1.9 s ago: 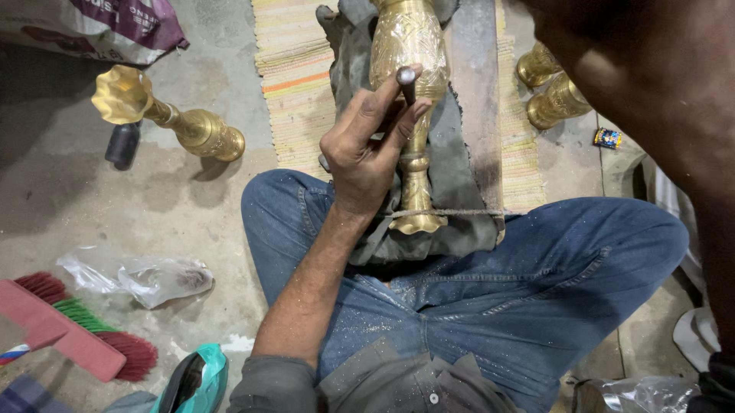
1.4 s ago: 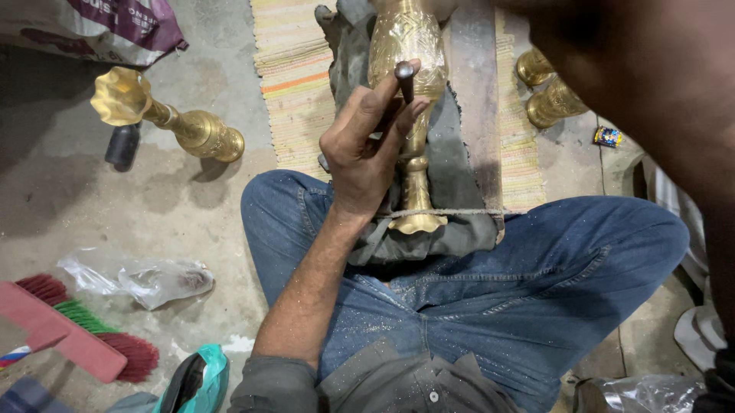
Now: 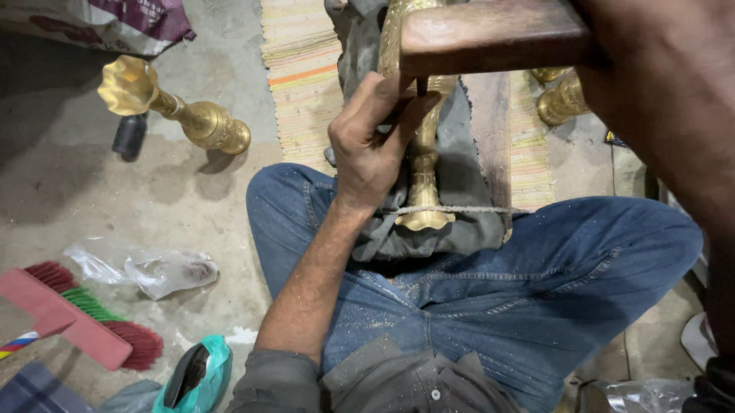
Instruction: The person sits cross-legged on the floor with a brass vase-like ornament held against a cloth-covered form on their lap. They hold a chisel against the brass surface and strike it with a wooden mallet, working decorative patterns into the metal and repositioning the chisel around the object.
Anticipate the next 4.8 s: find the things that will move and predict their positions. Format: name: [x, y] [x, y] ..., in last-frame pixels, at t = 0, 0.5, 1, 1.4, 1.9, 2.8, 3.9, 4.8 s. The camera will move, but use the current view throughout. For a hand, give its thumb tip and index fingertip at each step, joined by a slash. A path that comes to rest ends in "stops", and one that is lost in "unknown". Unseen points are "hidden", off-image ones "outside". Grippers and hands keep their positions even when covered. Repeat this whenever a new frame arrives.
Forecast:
dark metal chisel: [421, 86] [423, 80] [425, 79] [425, 80] [338, 86] [415, 80] stops
wooden block mallet: [511, 37] [553, 16] [544, 18] [577, 27] [499, 5] [494, 20] [544, 45] [549, 47]
left hand: [431, 105]/[423, 70] [431, 107]/[420, 64] [433, 109]/[420, 66] [432, 107]/[423, 65] [368, 96]/[357, 69] [415, 110]/[417, 67] [416, 113]/[414, 70] [415, 111]/[420, 66]
right hand: [581, 40]/[565, 24] [564, 49]/[582, 47] [563, 47]/[563, 12] [553, 56]/[551, 12] [452, 56]/outside [502, 57]/outside [537, 71]/[540, 60] [521, 62]/[532, 58]

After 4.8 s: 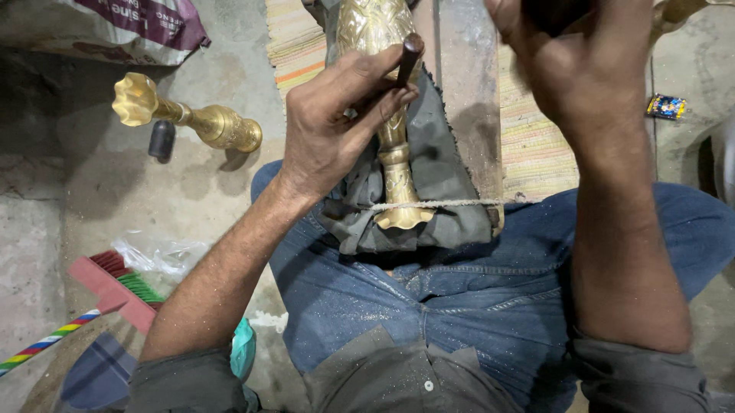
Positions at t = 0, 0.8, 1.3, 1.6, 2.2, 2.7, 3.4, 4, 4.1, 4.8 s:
wooden block mallet: [556, 14] [467, 26] [506, 11] [542, 28] [533, 9] [489, 25] [501, 13] [477, 27] [509, 15] [583, 20]
right hand: [526, 34]/[536, 29] [535, 35]/[549, 24] [529, 33]/[538, 7] [543, 38]/[549, 24] [572, 32]/[576, 8] [566, 32]/[572, 18] [555, 31]/[560, 31] [544, 22]/[552, 12] [549, 24]/[555, 15] [554, 19]/[552, 10]

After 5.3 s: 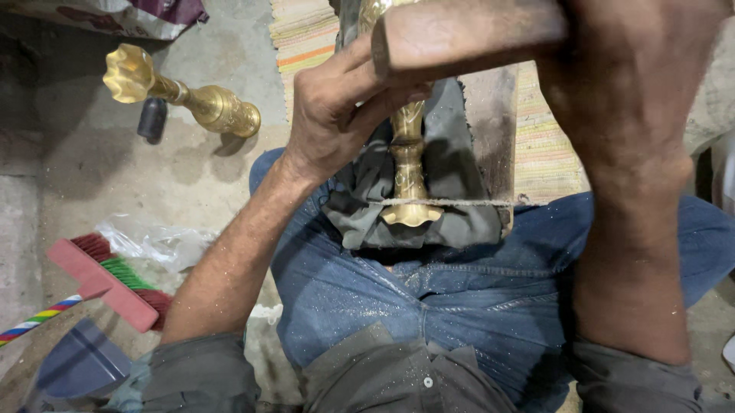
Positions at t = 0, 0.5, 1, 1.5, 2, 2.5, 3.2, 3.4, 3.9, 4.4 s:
dark metal chisel: [423, 64] [420, 61] [417, 56] [414, 58] [410, 61] [436, 51] [471, 35] [471, 31] [456, 38] [465, 32]
wooden block mallet: [482, 37] [508, 20] [659, 17] [643, 23] [607, 28] [473, 34] [561, 33] [580, 41] [551, 46] [587, 47]
left hand: [418, 99]/[423, 68] [422, 87]/[421, 44] [420, 86]/[419, 41] [415, 84]/[416, 47] [414, 88]/[419, 48] [407, 90]/[410, 59] [458, 63]/[468, 17] [457, 59]/[467, 15] [451, 63]/[455, 21] [452, 63]/[468, 13]
right hand: [579, 25]/[579, 6] [595, 31]/[592, 10] [600, 14]/outside [597, 23]/outside [593, 36]/[573, 6] [591, 41]/[569, 8] [587, 78]/[612, 18] [594, 80]/[615, 25] [594, 92]/[603, 54] [612, 80]/[629, 40]

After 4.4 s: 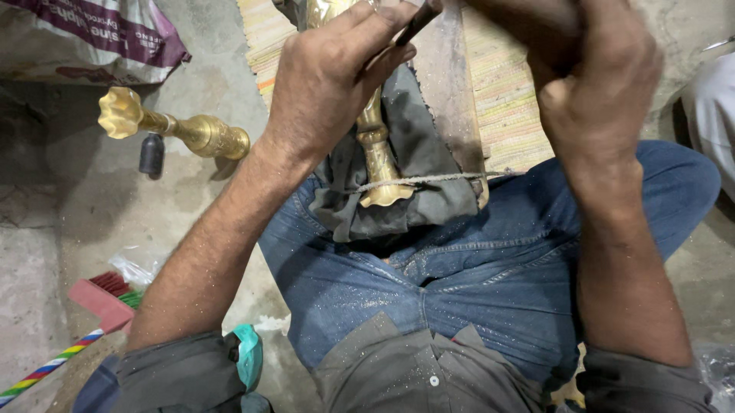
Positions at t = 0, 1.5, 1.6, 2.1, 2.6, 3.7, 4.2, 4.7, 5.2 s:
dark metal chisel: [415, 26] [401, 28] [402, 29] [394, 41] [398, 33] [390, 38] [388, 40] [387, 49] [391, 39]
wooden block mallet: [531, 21] [553, 26] [516, 25] [495, 25] [530, 15] outside outside [492, 6] outside
left hand: [409, 56]/[413, 8] [397, 62]/[397, 12] [396, 64]/[397, 18] [396, 63]/[394, 14] [398, 65]/[396, 12] [396, 71]/[385, 25] [394, 71]/[380, 18] [400, 68]/[382, 25] [399, 70]/[386, 28]
right hand: [563, 47]/[565, 6] [560, 50]/[557, 32] [551, 48]/[555, 37] [591, 53]/[575, 27] [596, 60]/[581, 26] [583, 29]/[575, 8] [563, 30]/outside [550, 13]/outside [579, 11]/outside

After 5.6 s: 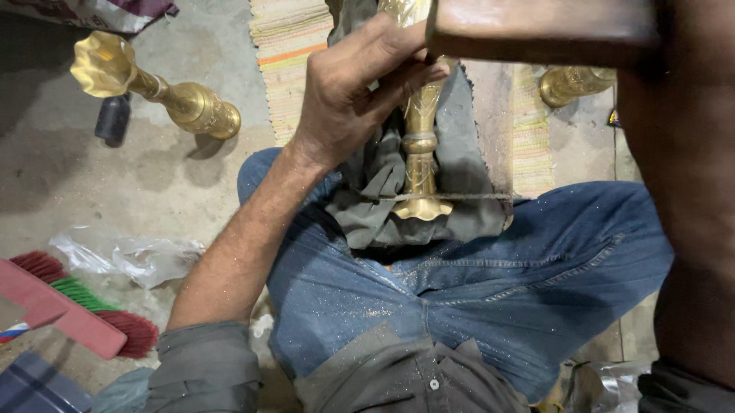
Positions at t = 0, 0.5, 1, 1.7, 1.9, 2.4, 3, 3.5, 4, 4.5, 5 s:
dark metal chisel: [431, 57] [437, 50] [431, 65] [427, 61] [424, 65] [411, 69] hidden hidden hidden [377, 47] [425, 59]
wooden block mallet: [551, 30] [638, 8] [555, 21] [563, 13] [562, 17] [561, 4] [531, 19] [533, 9] [531, 15] outside outside
left hand: [441, 80]/[441, 28] [443, 81]/[438, 35] [438, 81]/[436, 39] [439, 86]/[432, 40] [436, 91]/[430, 51] [424, 90]/[413, 62] [423, 96]/[414, 72] [415, 95]/[410, 69] [414, 104]/[401, 70] [400, 82]/[383, 34] [427, 94]/[421, 54]
right hand: [613, 43]/[626, 4] [628, 22]/outside [628, 7]/outside [618, 0]/outside outside outside [617, 1]/outside [615, 4]/outside [619, 8]/outside [607, 32]/outside [536, 35]/outside

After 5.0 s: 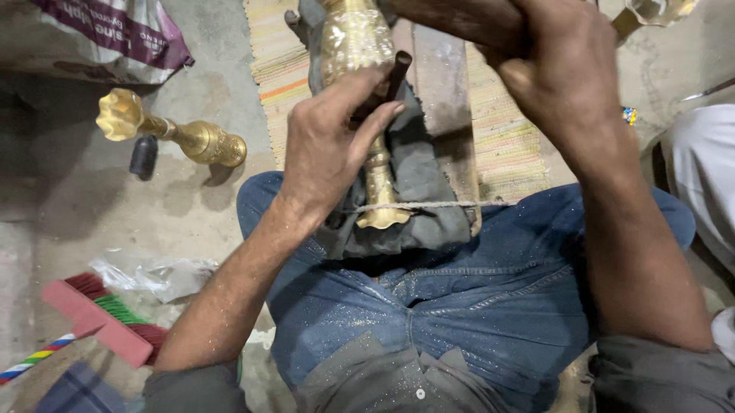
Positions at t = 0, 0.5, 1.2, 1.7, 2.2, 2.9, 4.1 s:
wooden block mallet: [471, 17] [457, 40] [480, 58] [483, 61] [488, 62] [476, 69] [529, 65]
left hand: [400, 112]/[390, 76] [393, 116]/[386, 78] stops
right hand: [505, 46]/[500, 2] [461, 66]/[478, 38] [453, 69]/[474, 76] [459, 67]/[470, 78] [463, 62]/[473, 75] [474, 67]/[480, 66] [528, 80]/[524, 62]

